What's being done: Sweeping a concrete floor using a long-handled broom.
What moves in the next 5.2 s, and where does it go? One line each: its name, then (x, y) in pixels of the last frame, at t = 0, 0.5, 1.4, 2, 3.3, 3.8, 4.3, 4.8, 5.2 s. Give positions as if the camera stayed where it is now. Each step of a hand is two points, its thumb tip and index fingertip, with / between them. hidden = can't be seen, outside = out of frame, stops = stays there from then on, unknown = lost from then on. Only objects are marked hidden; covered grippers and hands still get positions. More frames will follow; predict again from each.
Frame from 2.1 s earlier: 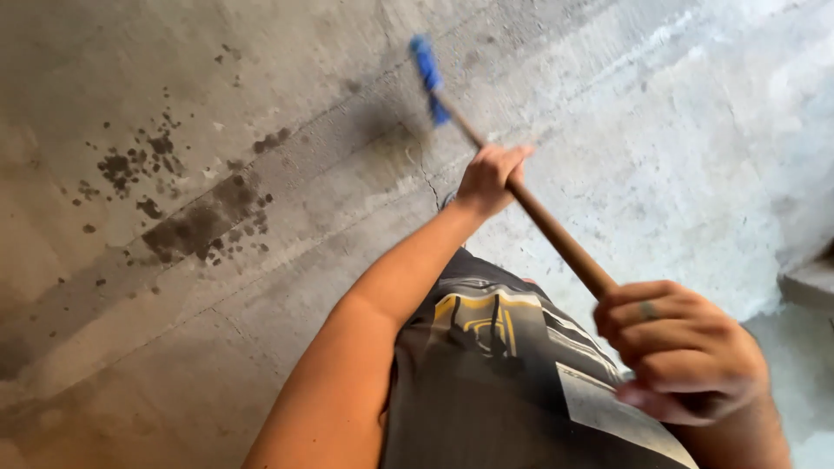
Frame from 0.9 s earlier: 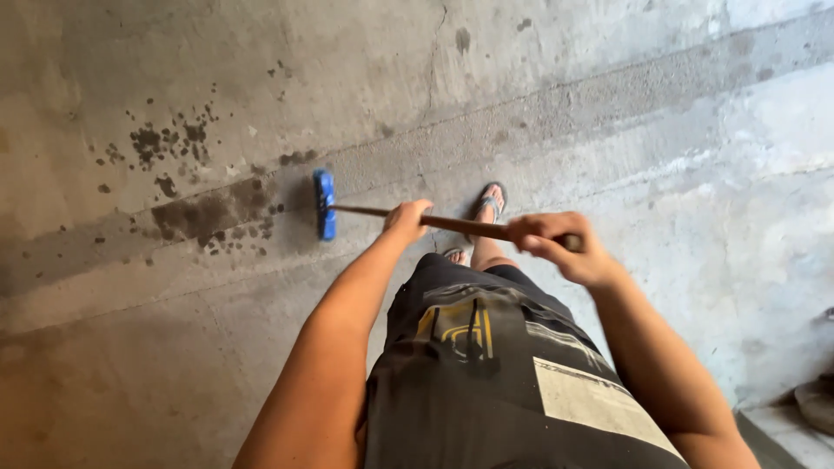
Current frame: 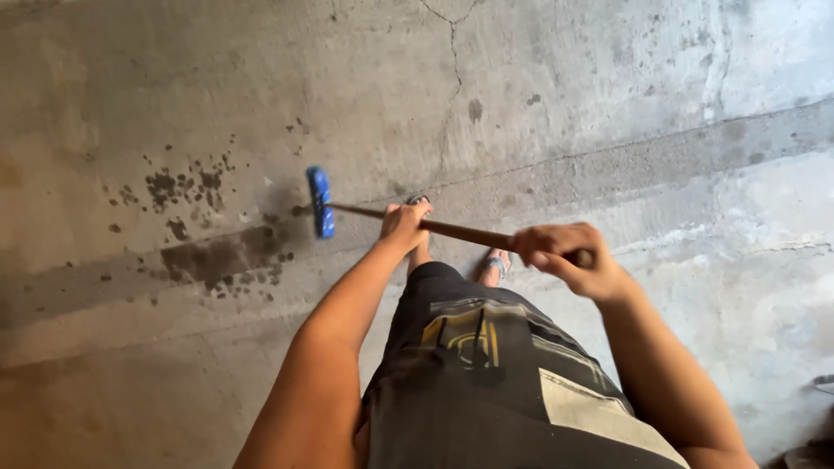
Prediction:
wooden-handled broom with blue head: (378, 215) (423, 78) (378, 53) (313, 31) outside outside outside outside outside
left hand: (425, 219)/(432, 213) (475, 126)/(485, 120) (442, 97)/(453, 93) (377, 89)/(389, 77) outside outside outside outside outside
right hand: (527, 255)/(554, 275) (394, 215)/(418, 234) (400, 112)/(422, 142) outside outside outside outside outside outside

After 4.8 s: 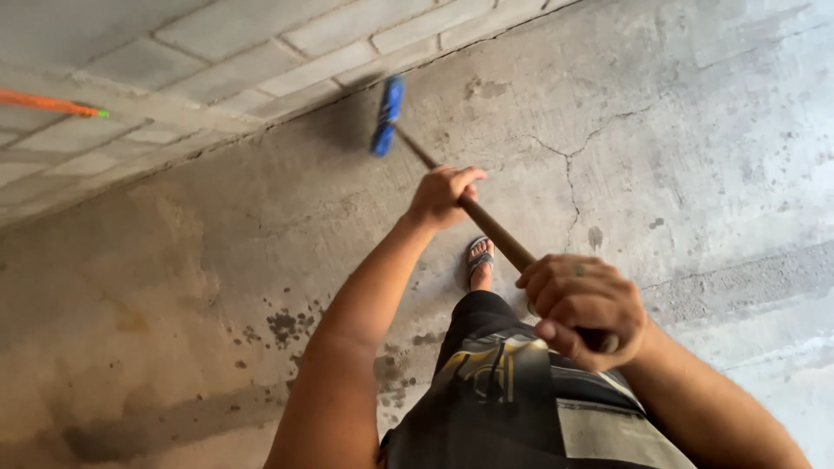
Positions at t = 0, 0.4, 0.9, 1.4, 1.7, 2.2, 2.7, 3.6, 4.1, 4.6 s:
wooden-handled broom with blue head: (426, 159) (429, 153) (530, 160) (660, 105) (780, 97) (788, 56) outside outside outside (627, 139)
left hand: (471, 189)/(483, 179) (460, 168)/(466, 156) (531, 185)/(550, 176) (608, 138)/(621, 129) (678, 149)/(701, 145) (691, 110)/(699, 108) (741, 93)/(765, 87) (754, 89)/(769, 92) (799, 82)/(813, 81) (579, 170)/(584, 159)
right hand: (536, 330)/(553, 340) (552, 206)/(560, 231) (696, 324)/(706, 339) (815, 247)/(809, 266) outside outside outside outside outside outside

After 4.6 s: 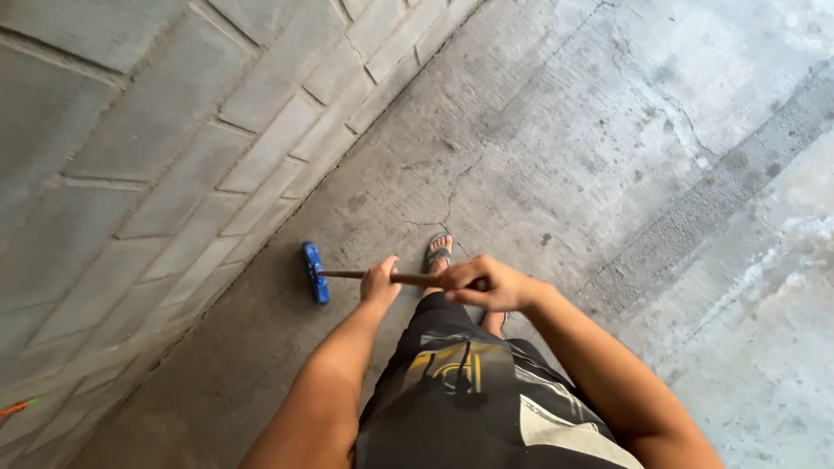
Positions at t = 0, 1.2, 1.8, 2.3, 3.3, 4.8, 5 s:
wooden-handled broom with blue head: (357, 275) (367, 370) (406, 341) (399, 387) outside (819, 436) (719, 457)
left hand: (395, 273)/(398, 260) (416, 352)/(426, 334) (465, 328)/(479, 317) (451, 373)/(456, 356) (497, 438)/(499, 410) (785, 394)/(799, 377) (719, 417)/(707, 399)
right hand: (440, 299)/(460, 303) (446, 443)/(471, 448) outside (496, 455)/outside outside outside outside

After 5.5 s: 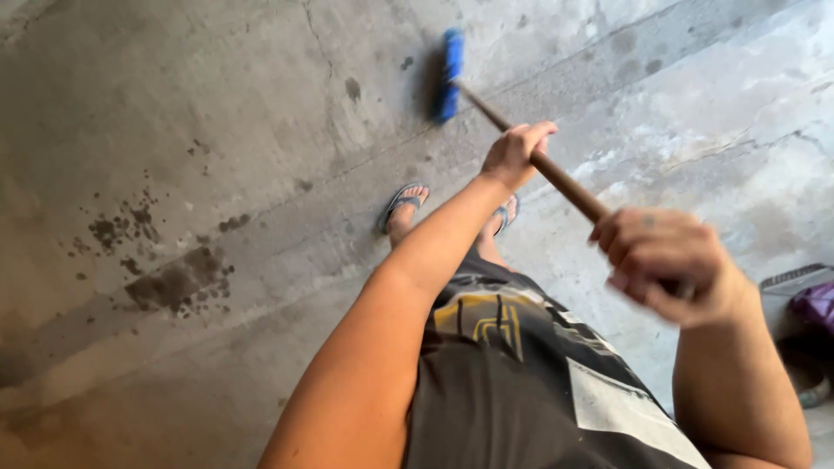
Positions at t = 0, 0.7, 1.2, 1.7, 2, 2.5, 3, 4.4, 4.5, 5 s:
wooden-handled broom with blue head: (499, 122) (511, 168) (568, 110) (543, 53) outside (438, 31) outside outside outside outside
left hand: (539, 143)/(555, 132) (544, 191)/(550, 159) (599, 144)/(618, 122) (568, 112)/(594, 86) (616, 39)/(652, 18) (486, 89)/(495, 64) outside outside outside outside
right hand: (628, 285)/(625, 293) (711, 206)/(686, 212) outside (764, 70)/(773, 108) (720, 80)/(774, 108) (609, 8)/(598, 31) outside outside outside unknown

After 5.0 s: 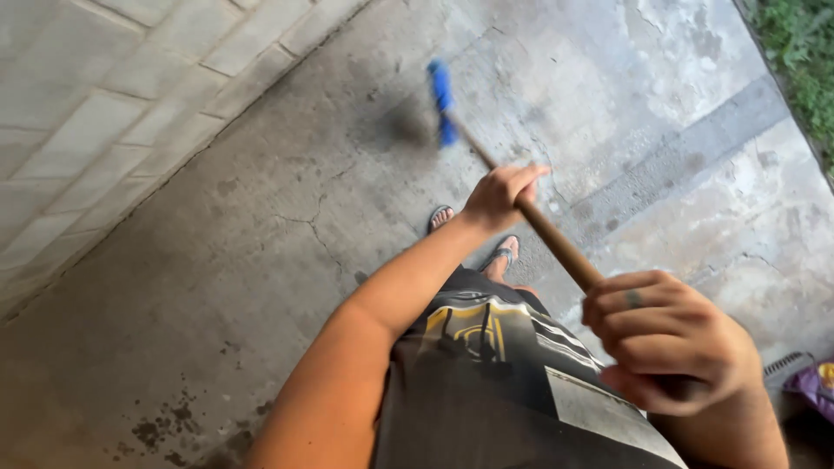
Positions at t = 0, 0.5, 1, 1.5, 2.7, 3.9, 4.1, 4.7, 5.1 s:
wooden-handled broom with blue head: (483, 155) (392, 183) (448, 103) (376, 129) (301, 25) outside outside outside outside
left hand: (528, 181)/(548, 174) (436, 206)/(448, 174) (495, 140)/(511, 132) (425, 161)/(428, 142) (371, 85)/(383, 76) (414, 56)/(430, 51) (411, 69)/(427, 65) (460, 40)/(474, 35) (487, 6)/outside
right hand: (604, 375)/(642, 374) (512, 208)/(498, 201) (515, 294)/(556, 300) (491, 114)/(507, 135) (338, 35)/(365, 65) (421, 6)/(442, 54) outside/(497, 0) outside/(550, 5) outside

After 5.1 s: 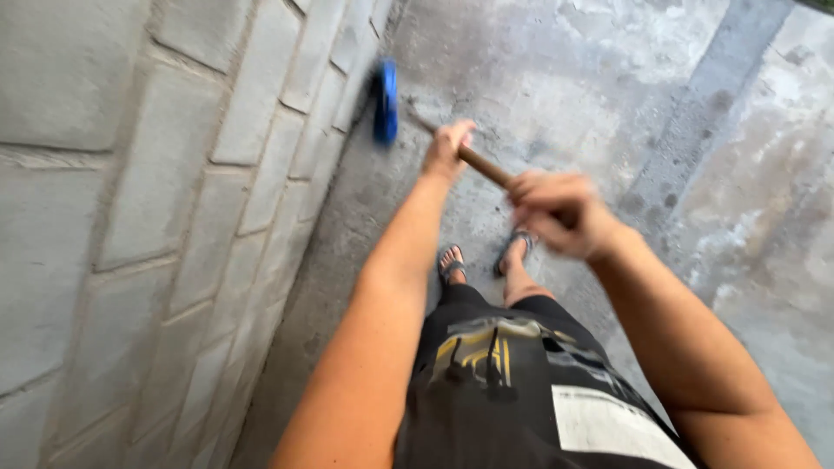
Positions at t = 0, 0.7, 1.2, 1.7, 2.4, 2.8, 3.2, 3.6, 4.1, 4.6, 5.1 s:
wooden-handled broom with blue head: (429, 128) (417, 222) (449, 150) (454, 308) (633, 303) (639, 249) (829, 65) (713, 200) outside (812, 221) outside
left hand: (467, 137)/(474, 127) (468, 210)/(478, 202) (495, 169)/(504, 161) (483, 293)/(483, 280) (607, 280)/(608, 274) (609, 242)/(610, 228) (764, 102)/(771, 92) (675, 200)/(673, 185) outside (791, 203)/(758, 210) outside
right hand: (517, 212)/(518, 224) (557, 206)/(583, 234) (519, 397)/(560, 393) (577, 321)/(603, 331) outside outside outside outside outside outside outside

